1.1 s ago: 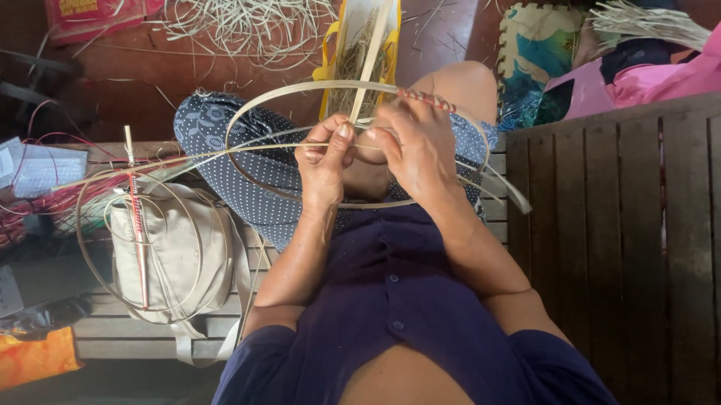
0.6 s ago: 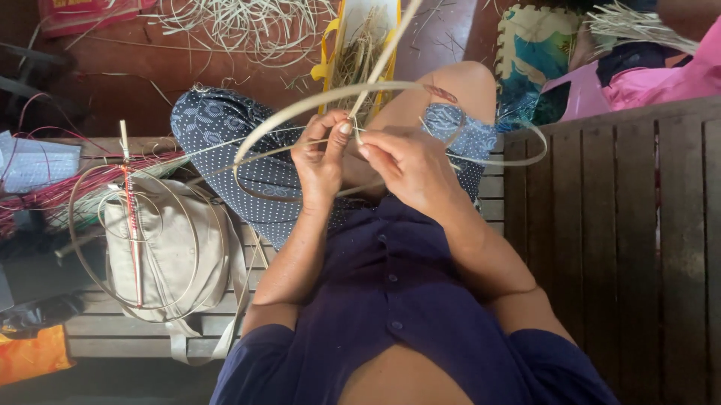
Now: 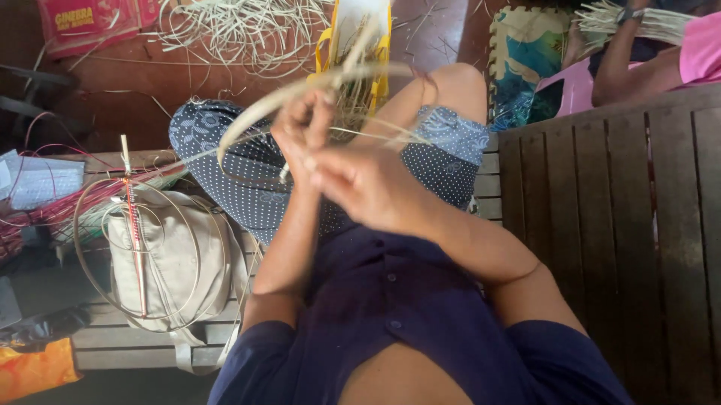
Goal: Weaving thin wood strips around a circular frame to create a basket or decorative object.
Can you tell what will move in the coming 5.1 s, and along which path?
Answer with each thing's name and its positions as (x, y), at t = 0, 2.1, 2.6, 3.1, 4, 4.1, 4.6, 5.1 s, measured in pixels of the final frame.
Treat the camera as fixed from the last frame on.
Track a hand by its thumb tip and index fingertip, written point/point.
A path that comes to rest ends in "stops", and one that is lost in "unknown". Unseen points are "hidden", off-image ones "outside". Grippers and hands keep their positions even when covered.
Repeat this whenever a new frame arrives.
circular wooden frame with cross sticks: (323, 115) (324, 104) (258, 68) (313, 76) (320, 64) (320, 66) (297, 73) (295, 86)
thin pale weaving strip: (366, 133) (387, 13) hidden hidden (337, 55) (337, 58) (326, 78) (335, 78)
left hand: (329, 95)/(334, 105) (341, 100)/(348, 97) (255, 52)/(264, 43) (322, 64)/(331, 38) (331, 67)/(332, 47) (332, 70)/(330, 53) (316, 69)/(314, 57) (326, 93)/(323, 83)
right hand: (319, 177)/(310, 167) outside outside (346, 42)/(313, 46) (344, 55)/(340, 55) (345, 60)/(339, 58) (333, 97)/(326, 89) (345, 49)/(356, 61)

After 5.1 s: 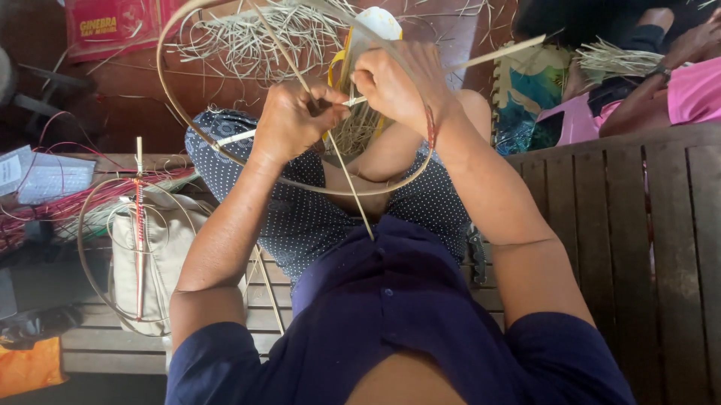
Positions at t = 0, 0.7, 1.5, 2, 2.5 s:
circular wooden frame with cross sticks: (315, 101) (292, 107) (307, 92) (311, 92) (311, 107)
thin pale weaving strip: (354, 97) (403, 65) (338, 90) (394, 127) (419, 132)
left hand: (344, 110)/(342, 100) (315, 107)/(316, 97) (321, 86)/(323, 73) (335, 92)/(335, 84) (341, 110)/(344, 92)
right hand: (366, 71)/(375, 83) (466, 40)/(459, 44) (341, 102)/(334, 100) (349, 63)/(360, 75) (364, 75)/(375, 70)

